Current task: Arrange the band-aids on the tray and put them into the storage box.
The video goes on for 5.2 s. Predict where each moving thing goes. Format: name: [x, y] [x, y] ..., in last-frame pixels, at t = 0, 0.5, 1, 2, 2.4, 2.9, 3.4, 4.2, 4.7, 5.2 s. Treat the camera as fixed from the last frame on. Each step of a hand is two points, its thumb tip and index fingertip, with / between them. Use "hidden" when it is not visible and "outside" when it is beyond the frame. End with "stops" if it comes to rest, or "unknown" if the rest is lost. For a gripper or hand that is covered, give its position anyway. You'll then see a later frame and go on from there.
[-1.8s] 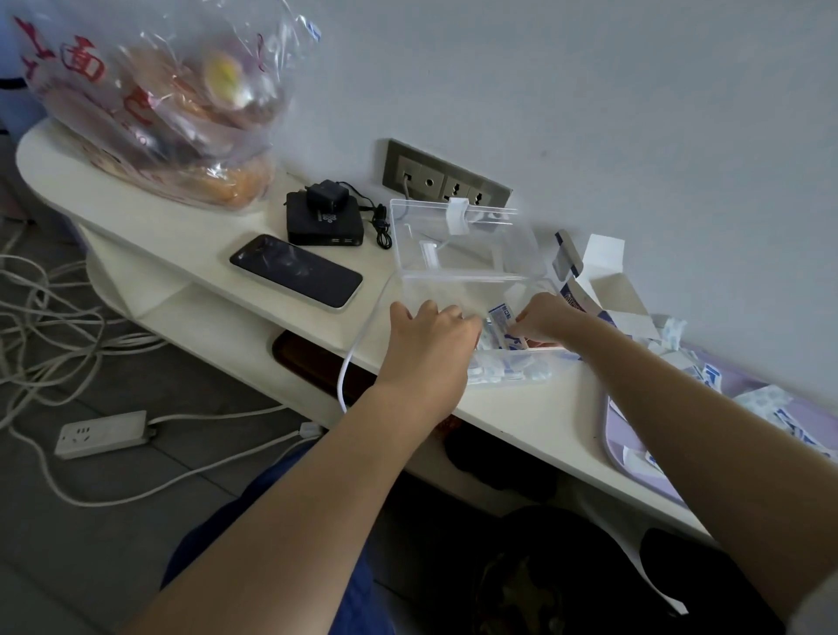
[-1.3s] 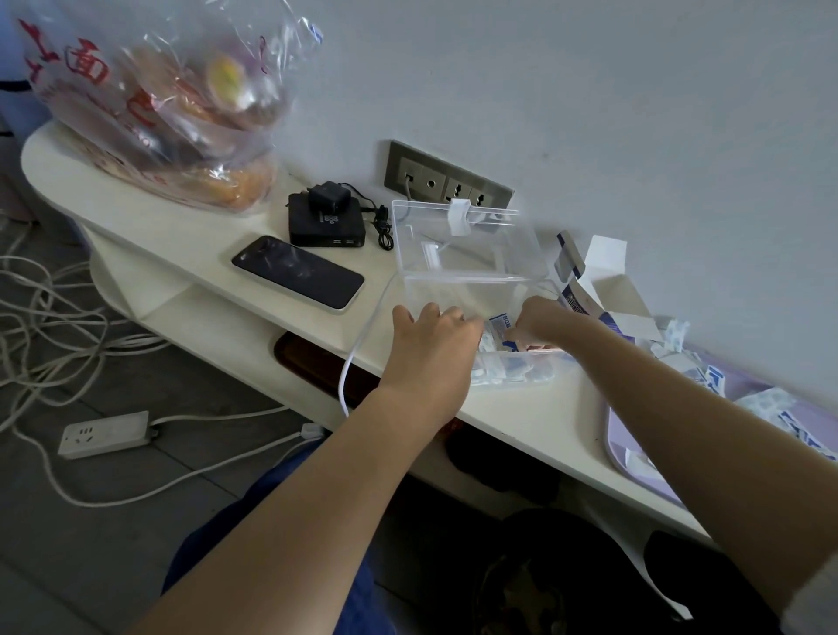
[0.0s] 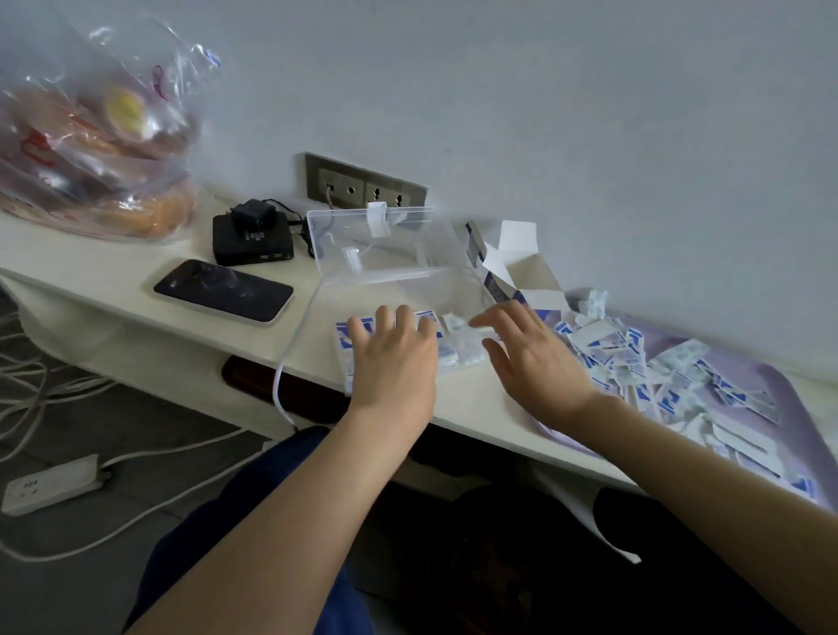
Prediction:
left hand: [411, 349]/[425, 322] [567, 406]/[571, 387] [630, 428]/[615, 409] [598, 414]/[593, 401] [597, 409]/[589, 403] [593, 409]/[590, 404] [579, 387]/[603, 350] [574, 407]/[571, 382] [574, 411]/[576, 382] [568, 412]/[570, 383]
right hand: [491, 339]/[477, 324] [635, 389]/[642, 368] [620, 400]/[633, 371] [657, 365]/[659, 357] [604, 414]/[602, 423] [590, 389]/[602, 390] [617, 387]/[609, 381] [616, 412]/[619, 382] [609, 411]/[597, 385] [602, 409]/[587, 384]

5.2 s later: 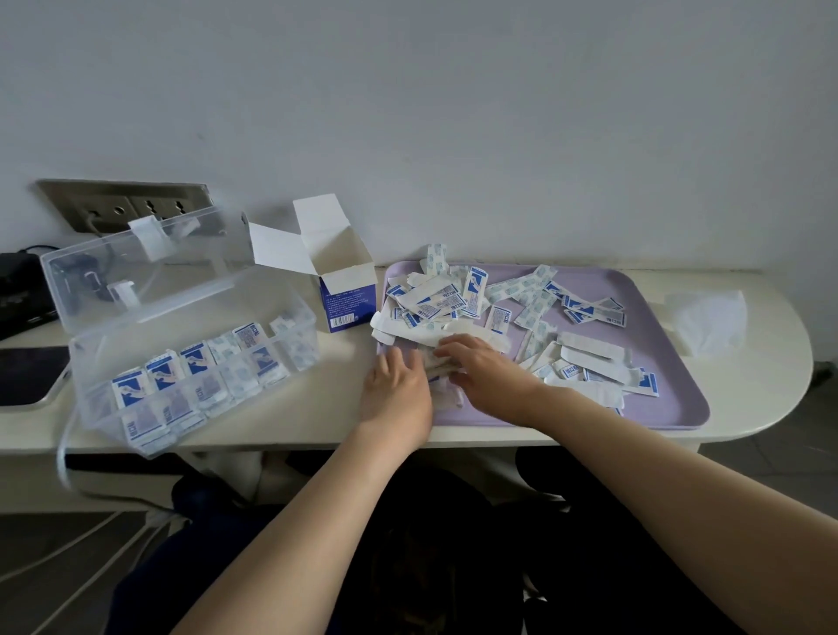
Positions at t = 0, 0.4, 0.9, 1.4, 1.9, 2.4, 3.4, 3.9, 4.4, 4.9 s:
stack of blue-and-white band-aids: [441, 365] [434, 353] [389, 369] [317, 388] [149, 380] [164, 350] [196, 368] [196, 366] [197, 369] [199, 372]
left hand: [411, 386]/[411, 353] [424, 354]/[423, 346] [367, 369]/[390, 365] [286, 370]/[295, 375] [125, 342]/[120, 352] [76, 383]/[67, 359] [73, 384]/[63, 358] [76, 384]/[64, 356] [175, 368]/[194, 342] [369, 386]/[370, 355]
right hand: [449, 369]/[434, 347] [446, 341]/[433, 341] [422, 374]/[392, 358] [349, 397]/[349, 401] [170, 366]/[169, 365] [171, 349]/[187, 350] [200, 360]/[224, 355] [199, 354]/[229, 348] [266, 366]/[254, 348] [438, 350]/[438, 316]

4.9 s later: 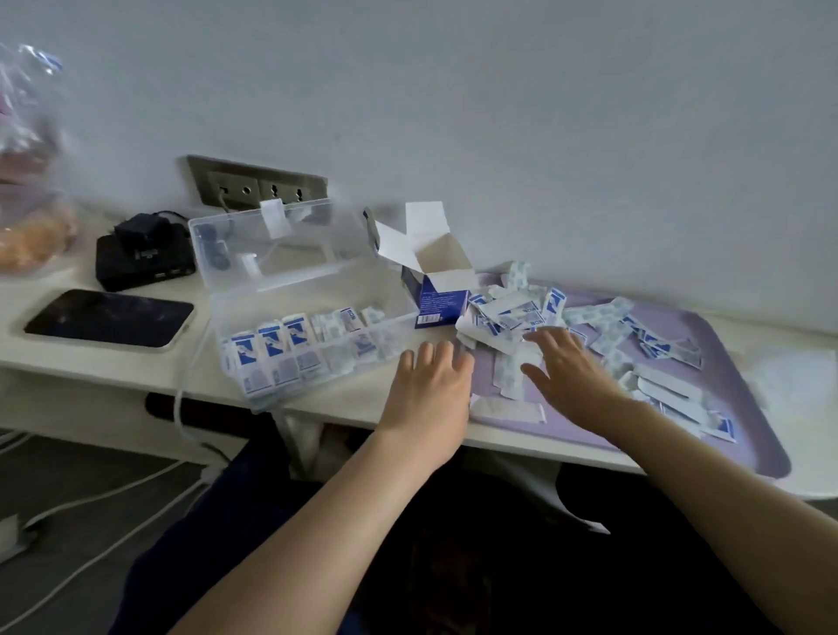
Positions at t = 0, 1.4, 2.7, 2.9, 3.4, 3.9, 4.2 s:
stack of blue-and-white band-aids: hidden hidden hidden hidden [511, 380] [504, 371] [511, 361]
left hand: [463, 383]/[466, 354] [466, 359]/[476, 341] [520, 379]/[517, 351] [534, 379]/[519, 359] [499, 380]/[511, 364] [486, 371]/[513, 349] [490, 336]/[499, 336]
right hand: [521, 361]/[523, 329] [516, 331]/[511, 297] [519, 366]/[530, 374] [528, 370]/[534, 360] [504, 393]/[529, 406] [509, 374]/[509, 366] [521, 371]/[525, 366]

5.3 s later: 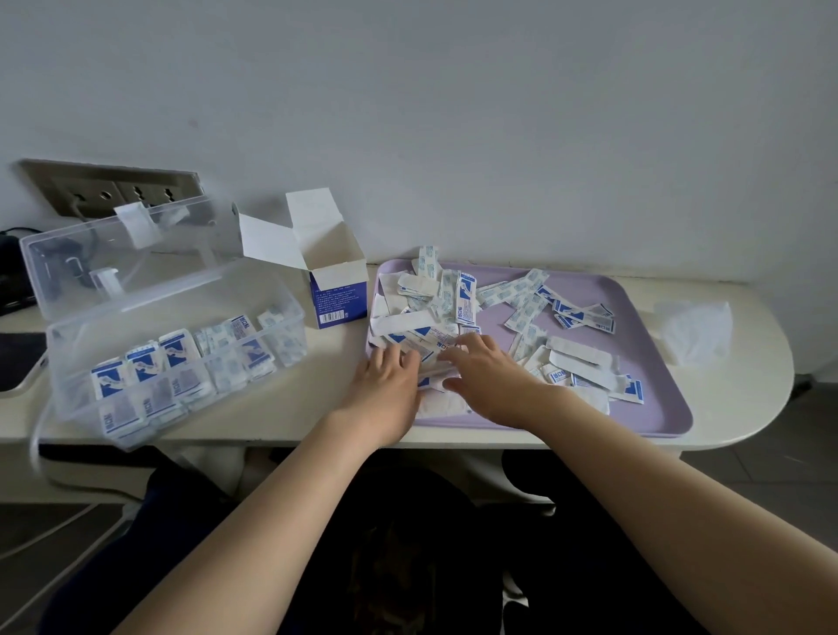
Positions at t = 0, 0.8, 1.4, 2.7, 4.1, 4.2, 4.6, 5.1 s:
stack of blue-and-white band-aids: [433, 367] [420, 362] [410, 349] [152, 319] [194, 354] [188, 353] [193, 353] [197, 351]
left hand: [417, 379]/[413, 355] [403, 375]/[405, 351] [395, 347]/[395, 345] [127, 322]/[120, 284] [84, 366]/[72, 335] [87, 366]/[74, 336] [88, 365]/[73, 335] [93, 364]/[76, 329]
right hand: [442, 377]/[438, 346] [439, 372]/[420, 348] [436, 349]/[423, 346] [190, 303]/[197, 315] [217, 344]/[225, 341] [207, 351]/[218, 344] [204, 341]/[214, 343] [217, 362]/[243, 340]

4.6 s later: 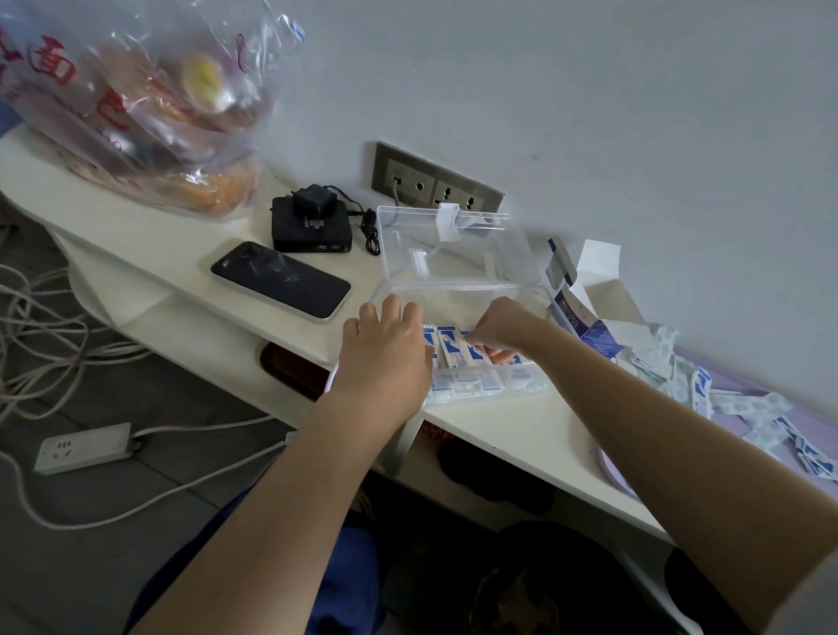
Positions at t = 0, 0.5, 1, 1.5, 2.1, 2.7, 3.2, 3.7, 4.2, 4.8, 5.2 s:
stack of blue-and-white band-aids: [475, 350] [475, 348] [474, 344] [508, 348] [498, 350] stops
left hand: [428, 333]/[416, 302] [433, 334]/[420, 298] [434, 333]/[421, 299] [436, 333]/[422, 299] [436, 333]/[422, 301] [436, 334]/[423, 300] [436, 336]/[422, 304] [476, 332]/[470, 322] [554, 371]/[538, 352] [428, 325]/[406, 291] [425, 317]/[405, 286]
right hand: [466, 338]/[478, 345] [475, 362]/[492, 350] [477, 360]/[495, 343] [510, 320]/[514, 325] [508, 339]/[505, 347] [512, 326]/[511, 330] [507, 328]/[505, 343] [553, 320]/[540, 327] [578, 368]/[558, 347] [436, 381]/[410, 340] [417, 402]/[401, 352]

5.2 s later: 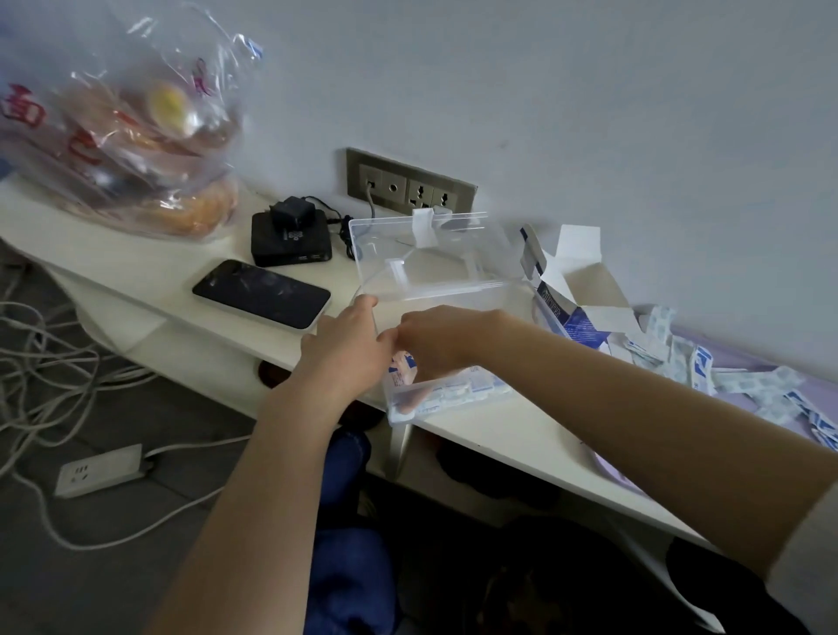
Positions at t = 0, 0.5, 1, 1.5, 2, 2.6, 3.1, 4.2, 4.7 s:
left hand: [394, 320]/[375, 290] [395, 319]/[373, 292] [400, 320]/[376, 294] [400, 323]/[377, 297] [491, 341]/[490, 312] [627, 442]/[620, 412] [637, 396]/[642, 374] [637, 348]/[634, 372] [646, 388]/[623, 379]
right hand: [393, 406]/[379, 356] [417, 389]/[382, 338] [408, 370]/[388, 331] [419, 336]/[445, 369] [547, 326]/[539, 335] [696, 428]/[723, 406] [620, 404]/[664, 368] [660, 402]/[671, 381] [663, 407]/[659, 407]

